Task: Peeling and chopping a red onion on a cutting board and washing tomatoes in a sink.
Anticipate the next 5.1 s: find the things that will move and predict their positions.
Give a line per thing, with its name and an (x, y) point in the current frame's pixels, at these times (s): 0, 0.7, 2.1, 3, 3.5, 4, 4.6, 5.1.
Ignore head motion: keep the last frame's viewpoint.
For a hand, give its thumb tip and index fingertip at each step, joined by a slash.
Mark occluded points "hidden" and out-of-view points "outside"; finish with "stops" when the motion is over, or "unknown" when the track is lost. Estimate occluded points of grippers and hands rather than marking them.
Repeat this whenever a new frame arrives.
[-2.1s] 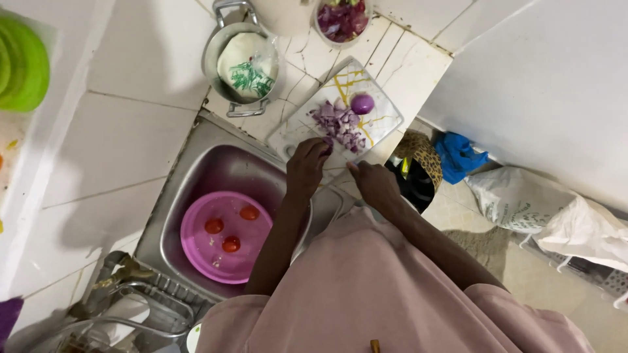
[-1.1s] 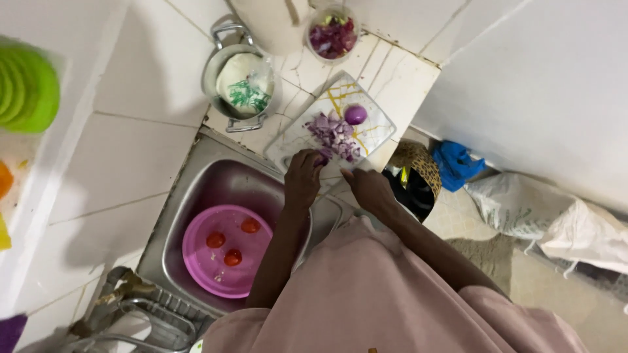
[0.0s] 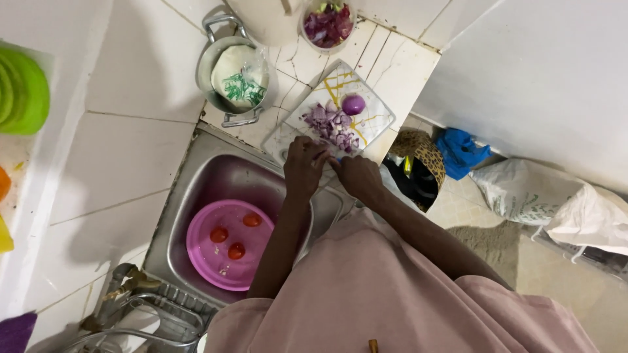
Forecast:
blue-handled kitchen knife: (322, 150) (324, 159) (317, 157) (315, 161) (319, 168) (319, 163) (324, 136) (310, 123)
left hand: (328, 151)/(321, 148) (317, 157)/(314, 156) (315, 155)/(310, 156) (314, 158)/(308, 157) (312, 158)/(308, 159) (311, 159)/(307, 158) (314, 157)/(316, 144) (311, 161)/(315, 139)
right hand: (327, 160)/(347, 174) (332, 163)/(353, 179) (321, 163)/(343, 178) (321, 167)/(341, 179) (325, 175)/(346, 188) (324, 174)/(344, 182) (331, 150)/(336, 146) (331, 149)/(336, 149)

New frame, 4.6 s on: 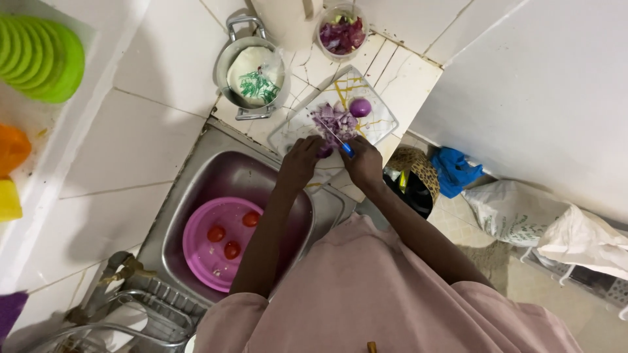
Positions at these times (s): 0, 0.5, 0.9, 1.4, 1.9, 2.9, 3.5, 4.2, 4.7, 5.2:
blue-handled kitchen knife: (333, 135) (319, 122) (323, 116) (321, 115) (340, 158) (332, 148) (341, 153) (346, 162) (324, 144) (341, 160)
left hand: (322, 154)/(324, 141) (319, 157)/(325, 136) (319, 155)/(333, 135) (324, 159)/(327, 142) (327, 150)/(310, 136) (325, 149)/(318, 140) stops
right hand: (338, 150)/(343, 146) (338, 149)/(343, 149) (336, 149)/(341, 146) (331, 149)/(336, 145) (349, 163)/(357, 178) (336, 159)/(351, 170) (353, 168)/(369, 179) (359, 174)/(375, 183) (333, 157)/(348, 172) (358, 175)/(372, 185)

